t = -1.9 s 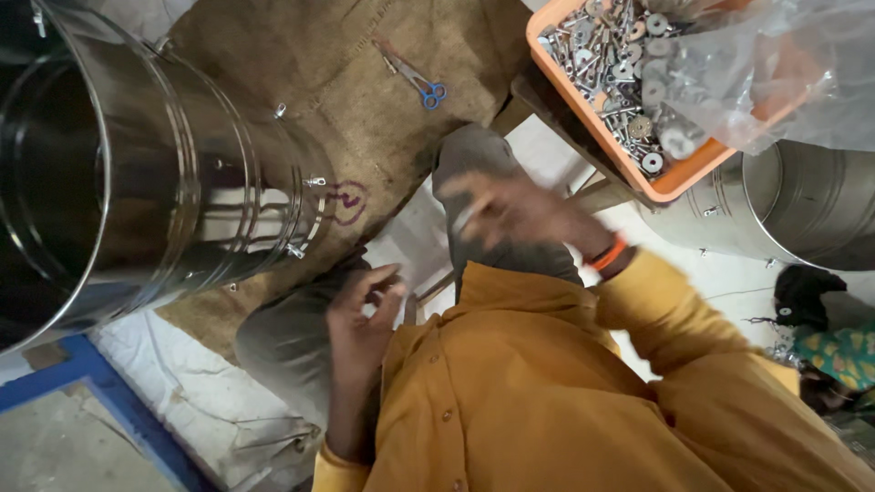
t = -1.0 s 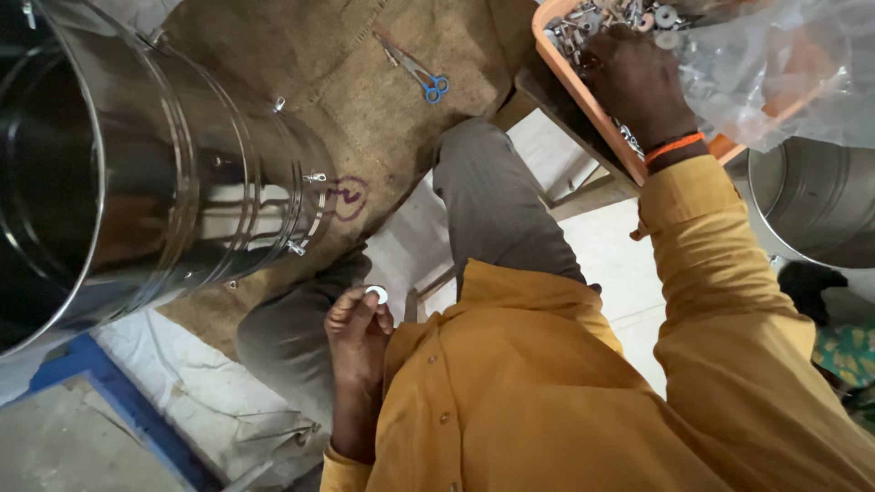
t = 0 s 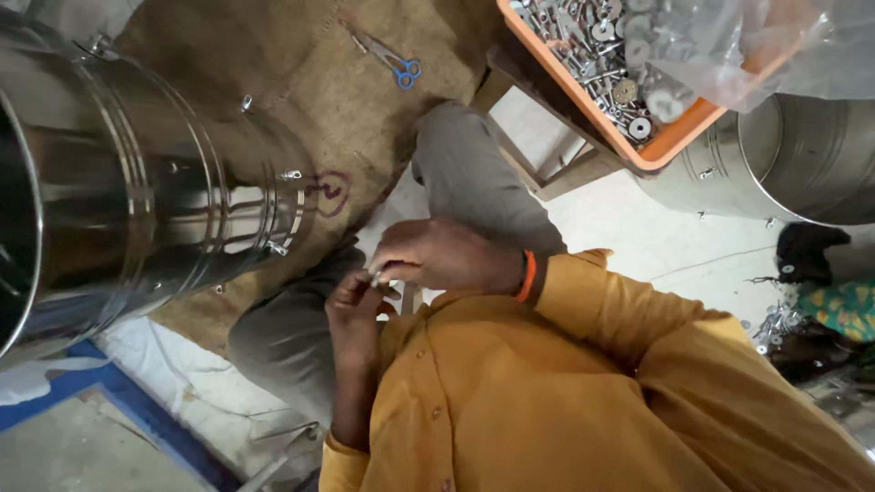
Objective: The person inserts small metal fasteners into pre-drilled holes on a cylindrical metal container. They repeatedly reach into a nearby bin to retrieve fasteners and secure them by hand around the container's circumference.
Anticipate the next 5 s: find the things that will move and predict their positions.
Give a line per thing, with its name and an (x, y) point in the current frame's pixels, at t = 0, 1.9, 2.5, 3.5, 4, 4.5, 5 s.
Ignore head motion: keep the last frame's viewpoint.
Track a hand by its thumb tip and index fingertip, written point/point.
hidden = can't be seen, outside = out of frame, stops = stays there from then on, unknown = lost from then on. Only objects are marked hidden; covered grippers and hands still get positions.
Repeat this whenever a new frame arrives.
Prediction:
round metal washer: (366, 279) (349, 281) hidden hidden hidden hidden hidden
small metal eye bolt: (377, 275) (351, 275) (353, 299) (349, 280) (327, 294) (360, 295) (232, 160)
left hand: (382, 282)/(384, 278) (333, 283)/(337, 288) (341, 300)/(346, 304) (342, 291)/(350, 290) (332, 298)/(345, 304) (347, 302)/(343, 303) (342, 328)/(337, 312)
right hand: (383, 285)/(377, 276) (535, 54)/(533, 44) (554, 2)/outside (396, 233)/(389, 228) (335, 306)/(316, 293) (371, 284)/(367, 284) (250, 160)/(245, 155)

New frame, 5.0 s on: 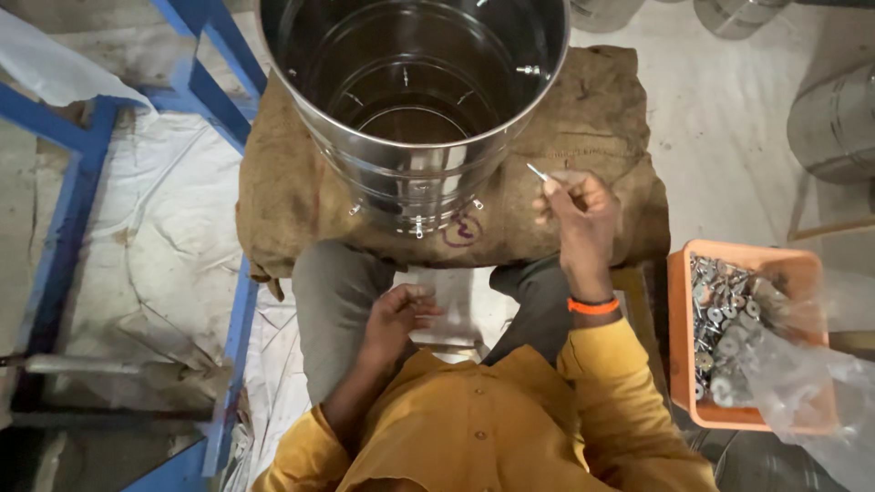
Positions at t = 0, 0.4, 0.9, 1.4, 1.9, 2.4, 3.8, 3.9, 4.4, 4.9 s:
small metal eye bolt: (541, 175) (527, 152) (509, 151) (522, 153) (521, 152) (521, 150) (527, 151) stops
left hand: (420, 307)/(429, 295) (416, 296)/(425, 288) (416, 290)/(426, 296) (518, 78)/(521, 65) (501, 129)/(510, 123) (515, 128)/(520, 127) (511, 141)/(515, 135) stops
right hand: (550, 186)/(551, 181) (537, 164)/(541, 160) (513, 158)/(517, 152) (526, 163)/(528, 155) (528, 160)/(534, 150) (529, 157)/(537, 147) (533, 162)/(548, 162) (531, 156)/(540, 165) (525, 154)/(524, 178) (519, 163)/(538, 162)

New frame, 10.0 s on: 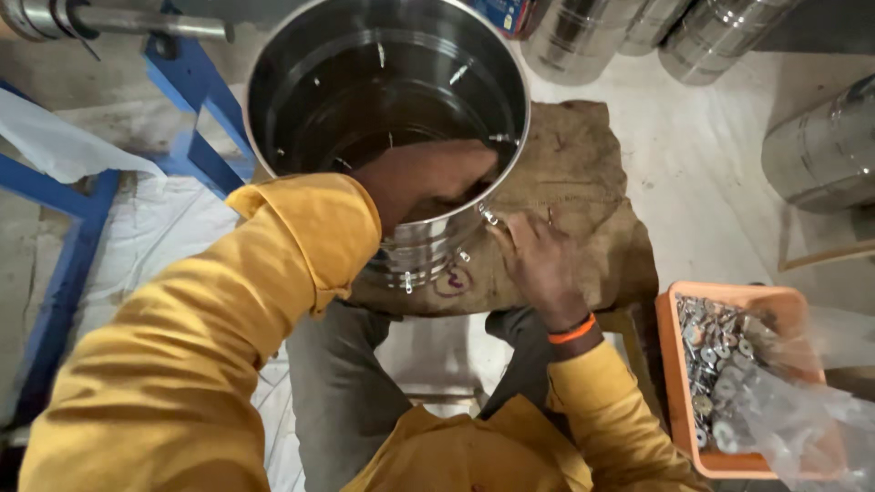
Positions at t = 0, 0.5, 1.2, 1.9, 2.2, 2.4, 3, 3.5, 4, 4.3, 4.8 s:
large steel cylindrical container: (391, 130) (391, 130) (391, 130) (391, 130) (391, 130) (378, 148) (360, 155) (415, 163) stops
small metal eye bolt: (488, 216) (486, 214) (485, 212) (486, 207) (504, 117) stops
left hand: (475, 196)/(488, 182) (477, 194)/(487, 179) (477, 195)/(491, 181) (476, 184)/(486, 173) (427, 151)/(417, 127) (327, 212)/(306, 181) (444, 218)/(423, 192) (337, 292)/(334, 292) (353, 310)/(348, 308) stops
right hand: (492, 231)/(504, 222) (488, 226)/(495, 230) (487, 226)/(498, 215) (490, 210)/(489, 229) (530, 268)/(521, 259) (562, 312)/(557, 306) (598, 336)/(596, 339) (775, 388)/(771, 390) (728, 365)/(719, 358) (704, 336)/(713, 337) (718, 343)/(724, 339)

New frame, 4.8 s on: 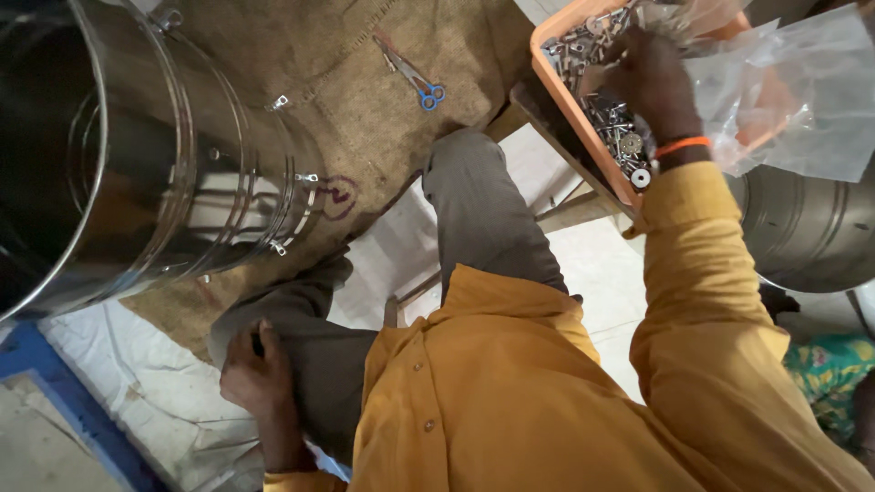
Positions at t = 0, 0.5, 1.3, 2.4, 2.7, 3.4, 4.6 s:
round metal washer: hidden (614, 85) (388, 278) (381, 275) (387, 276) (391, 282) hidden
small metal eye bolt: hidden hidden hidden (430, 254) (405, 269) (403, 280) (396, 288)
left hand: (264, 323)/(259, 322) (342, 295)/(341, 284) (389, 279)/(397, 282) (387, 277)/(389, 277) (393, 279)/(397, 276) (400, 287)/(398, 280) (390, 291)/(389, 295)
right hand: (607, 72)/(609, 61) (628, 83)/(621, 78) (548, 119)/(537, 123) (451, 254)/(442, 243) (420, 277)/(419, 263) (423, 281)/(410, 266) (626, 141)/(625, 134)

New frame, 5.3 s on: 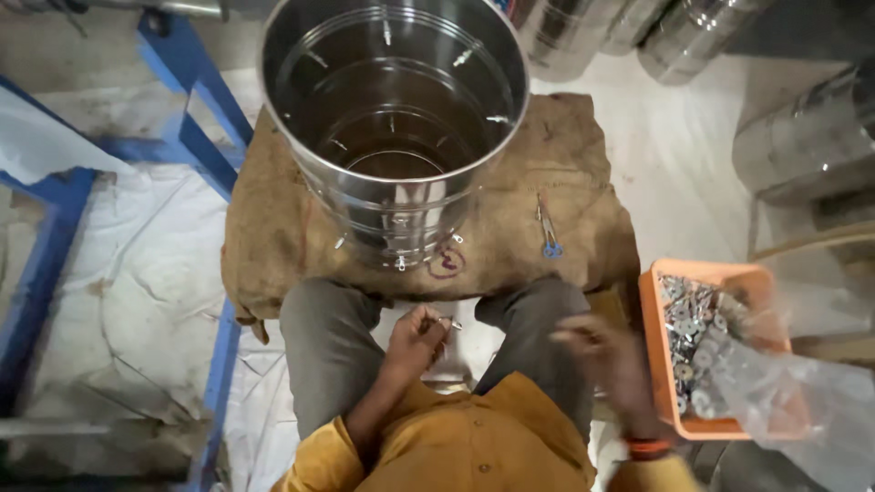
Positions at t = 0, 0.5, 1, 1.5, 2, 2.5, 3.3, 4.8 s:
small metal eye bolt: (453, 324) (446, 327) (455, 324) (483, 314) (493, 209) (489, 199) (493, 195) (495, 189)
left hand: (446, 324)/(442, 331) (436, 327)/(435, 332) (456, 326)/(450, 325) (432, 332)/(437, 332) (429, 358)/(432, 350) (431, 351)/(436, 346) (434, 349)/(446, 342) (434, 134)/(439, 121)
right hand: (578, 340)/(565, 331) (449, 341)/(450, 323) (470, 332)/(464, 330) (487, 317)/(482, 313) (503, 218)/(504, 211) (494, 204)/(499, 197) (493, 203)/(496, 189) (497, 191)/(503, 184)

